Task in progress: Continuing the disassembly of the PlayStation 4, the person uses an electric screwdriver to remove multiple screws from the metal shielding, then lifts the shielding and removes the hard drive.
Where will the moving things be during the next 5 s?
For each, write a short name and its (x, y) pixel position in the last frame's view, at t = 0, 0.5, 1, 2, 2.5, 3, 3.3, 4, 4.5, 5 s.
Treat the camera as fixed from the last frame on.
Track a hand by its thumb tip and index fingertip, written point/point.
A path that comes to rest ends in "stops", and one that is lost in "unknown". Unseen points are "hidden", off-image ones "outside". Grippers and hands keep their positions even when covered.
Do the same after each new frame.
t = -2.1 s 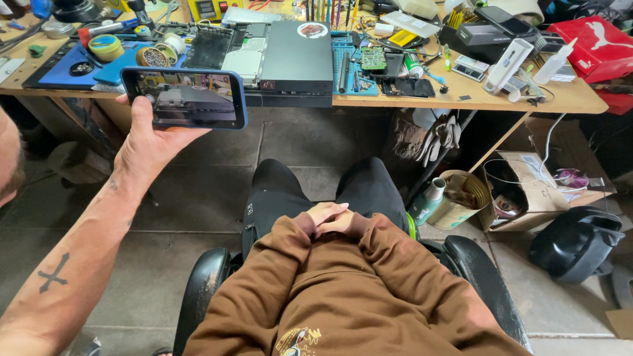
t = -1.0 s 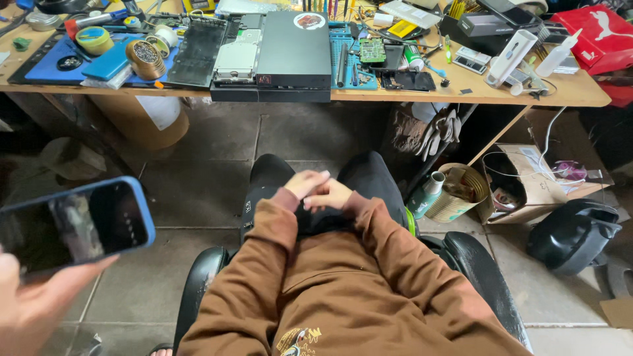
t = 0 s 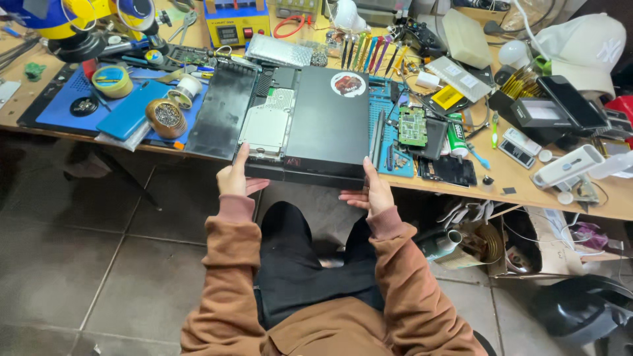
black PlayStation 4 console: (309, 121) (307, 108) (304, 120) (337, 283) (335, 269) (334, 275) (332, 279) (336, 265) (336, 265) (330, 267)
black pen-shaped electric screwdriver: (378, 139) (378, 139) (378, 139) (378, 139) (378, 139) (378, 139) (378, 139) (340, 229) (337, 209) (333, 191)
left hand: (248, 147)/(250, 169) (233, 143)/(247, 164) (256, 147)/(245, 159) (294, 318)/(287, 286) (294, 280)/(276, 282) (280, 270)/(265, 285) (278, 270)/(264, 284) (284, 248)/(318, 253) (303, 248)/(299, 237) (294, 252)/(285, 229)
right hand: (367, 162)/(354, 182) (372, 140)/(348, 167) (358, 155)/(351, 160) (399, 339)/(391, 292) (380, 316)/(380, 297) (368, 187)/(382, 184) (370, 172)/(382, 184) (361, 205)/(354, 199) (321, 225)/(324, 219) (316, 201)/(325, 195)

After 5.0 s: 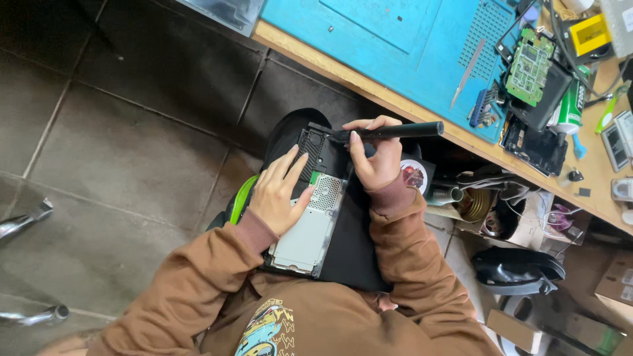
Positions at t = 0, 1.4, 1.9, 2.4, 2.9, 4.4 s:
black pen-shaped electric screwdriver: (389, 132) (360, 125) (401, 152) (400, 181) (403, 177) (409, 168)
left hand: (313, 191)/(308, 161) (326, 144)/(324, 134) (333, 137)/(324, 136) (420, 89)/(417, 91) outside (397, 114)/(411, 108)
right hand: (361, 138)/(376, 134) (339, 141)/(344, 131) (367, 156)/(381, 152) (380, 184)/(388, 182) (384, 181)/(395, 181) (382, 172)/(394, 169)

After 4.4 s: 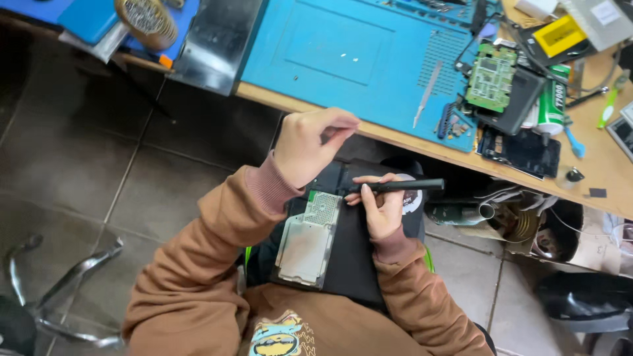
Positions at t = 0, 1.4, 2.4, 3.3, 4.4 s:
black pen-shaped electric screwdriver: (396, 186) (335, 172) (399, 196) stops
left hand: (352, 137)/(360, 131) (311, 186)/(307, 183) (342, 156)/(340, 157) (453, 12)/(476, 1) (444, 17)/outside
right hand: (367, 192)/(378, 188) (320, 187)/(321, 179) (371, 202)/(381, 199) (376, 200)/(386, 199) (376, 200)/(387, 199)

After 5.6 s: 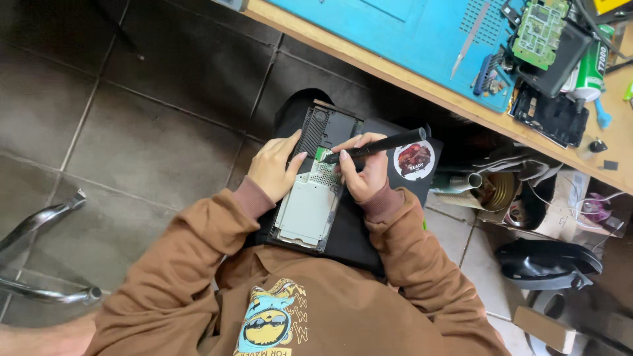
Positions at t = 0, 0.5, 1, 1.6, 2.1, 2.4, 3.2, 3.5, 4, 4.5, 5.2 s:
black pen-shaped electric screwdriver: (379, 145) (375, 147) (323, 170) (331, 164) (409, 153) (417, 163) (410, 163) (410, 164) (408, 165) (406, 163) (427, 168)
left hand: (304, 158)/(302, 137) (305, 160)/(302, 138) (306, 160)/(303, 138) (319, 170)/(314, 165) (313, 163)/(311, 162) (350, 117)/(356, 116) outside outside outside outside (475, 37)/(478, 25)
right hand: (343, 159)/(356, 155) (345, 159)/(358, 155) (314, 178)/(315, 169) (319, 177)/(318, 165) (374, 161)/(388, 157) (390, 170)/(401, 166) (385, 171)/(396, 167) (388, 172)/(398, 169) (385, 172)/(395, 169) (383, 172)/(394, 168) (393, 171)/(409, 172)

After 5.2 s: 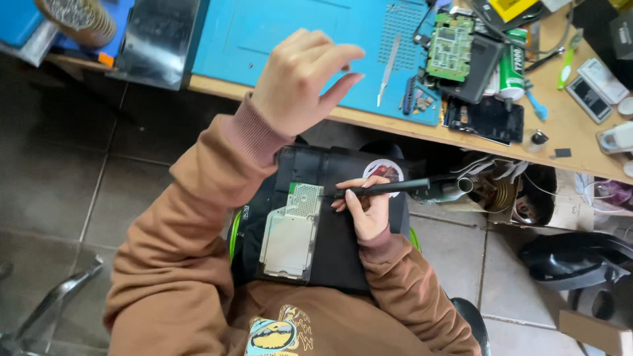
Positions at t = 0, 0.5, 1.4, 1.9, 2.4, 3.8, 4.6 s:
black pen-shaped electric screwdriver: (382, 189) (355, 203) (325, 224) (348, 223) (371, 197) stops
left hand: (363, 77)/(361, 67) (263, 205)/(257, 184) (283, 222)/(273, 221) (310, 228)/(301, 225) (310, 233)/(304, 231) outside outside
right hand: (351, 197)/(366, 195) (328, 216)/(341, 212) (303, 235)/(310, 232) (316, 230)/(330, 229) (350, 204)/(359, 202) stops

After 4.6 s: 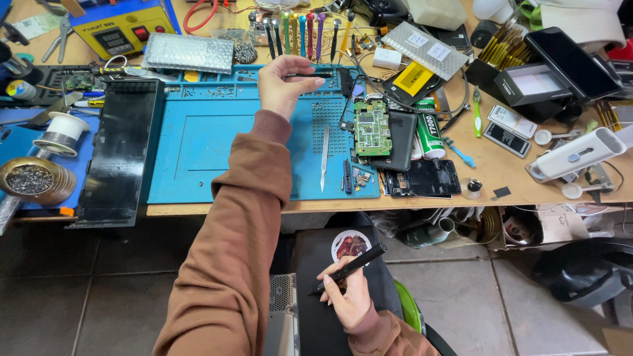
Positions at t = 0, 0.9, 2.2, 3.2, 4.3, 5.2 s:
black PlayStation 4 console: (315, 303) (315, 303) (315, 303) (310, 299) (304, 311) (293, 332)
black pen-shaped electric screwdriver: (349, 268) (348, 269) (340, 284) (277, 342) outside (334, 311)
left hand: (330, 84)/(313, 66) (337, 102)/(336, 94) (255, 259)/(243, 250) outside outside outside
right hand: (329, 282)/(338, 276) (328, 284)/(336, 276) (317, 299)/(330, 294) outside/(270, 352) outside (312, 330)/(322, 319)

